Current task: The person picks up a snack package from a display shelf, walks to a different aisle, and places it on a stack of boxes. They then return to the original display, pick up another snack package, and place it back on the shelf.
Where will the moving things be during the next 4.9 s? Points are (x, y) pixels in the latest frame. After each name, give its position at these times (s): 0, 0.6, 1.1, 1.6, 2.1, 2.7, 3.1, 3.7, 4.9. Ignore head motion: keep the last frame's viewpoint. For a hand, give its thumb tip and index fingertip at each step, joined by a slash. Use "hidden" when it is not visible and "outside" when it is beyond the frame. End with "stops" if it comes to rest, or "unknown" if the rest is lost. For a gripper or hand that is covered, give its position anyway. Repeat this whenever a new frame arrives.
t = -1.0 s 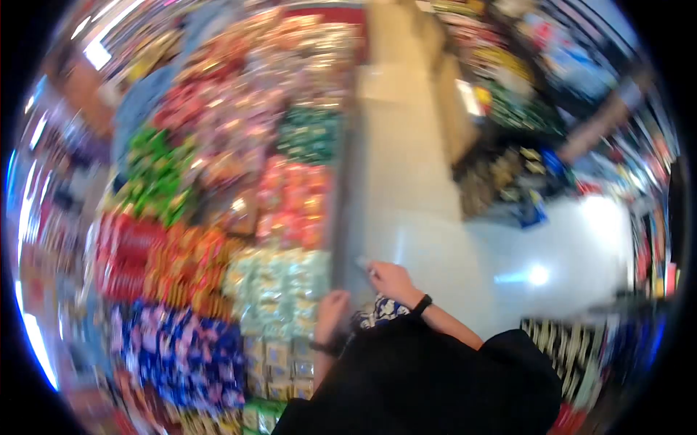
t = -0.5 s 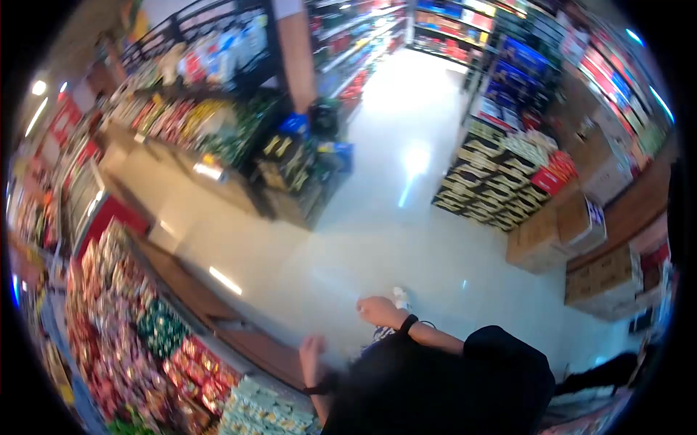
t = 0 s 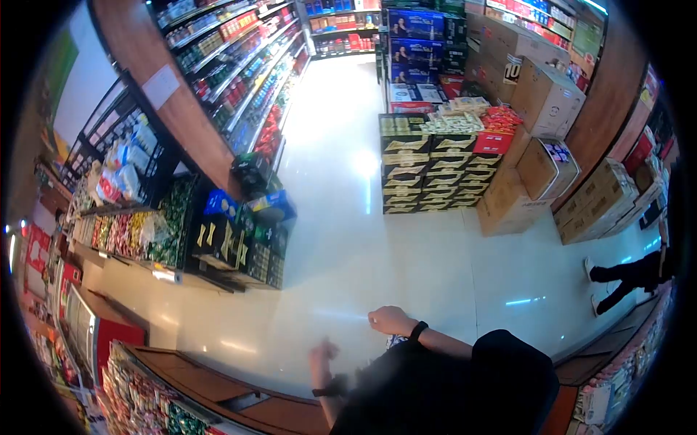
small pale green and white snack packet: hidden hidden hidden hidden hidden hidden (479, 106) (462, 101) (346, 337)
left hand: (325, 340)/(334, 350) (416, 230)/(421, 242) (447, 168)/(450, 174) (453, 133)/(457, 137) (473, 105)/(475, 106) (477, 106)/(476, 108) (477, 105)/(475, 107) (458, 100)/(458, 102) (352, 340)/(348, 347)
right hand: (371, 323)/(374, 322) (459, 249)/(462, 260) (476, 180)/(476, 183) (472, 158)/(473, 159) (482, 127)/(484, 123) (482, 111)/(482, 107) (482, 112)/(482, 106) (472, 102)/(469, 98) (344, 321)/(334, 329)

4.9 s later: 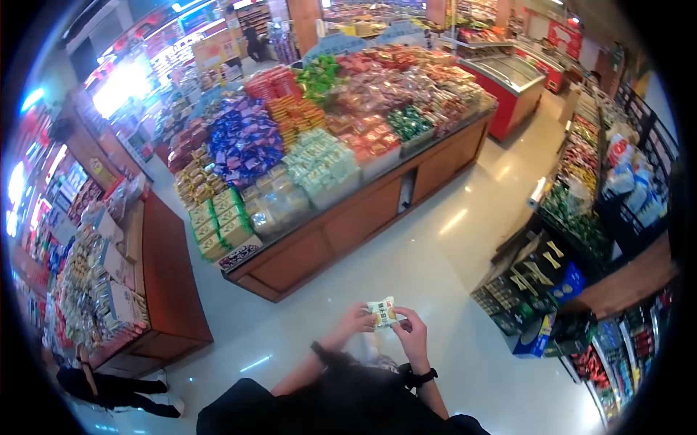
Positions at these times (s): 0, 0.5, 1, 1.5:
small pale green and white snack packet: (381, 313) (352, 255) (335, 190) (326, 162)
left hand: (375, 314)/(374, 307) (346, 258)/(344, 255) (328, 193)/(326, 192) (323, 168)/(321, 168)
right hand: (393, 324)/(396, 311) (363, 263)/(360, 248) (345, 198)/(342, 184) (335, 164)/(331, 155)

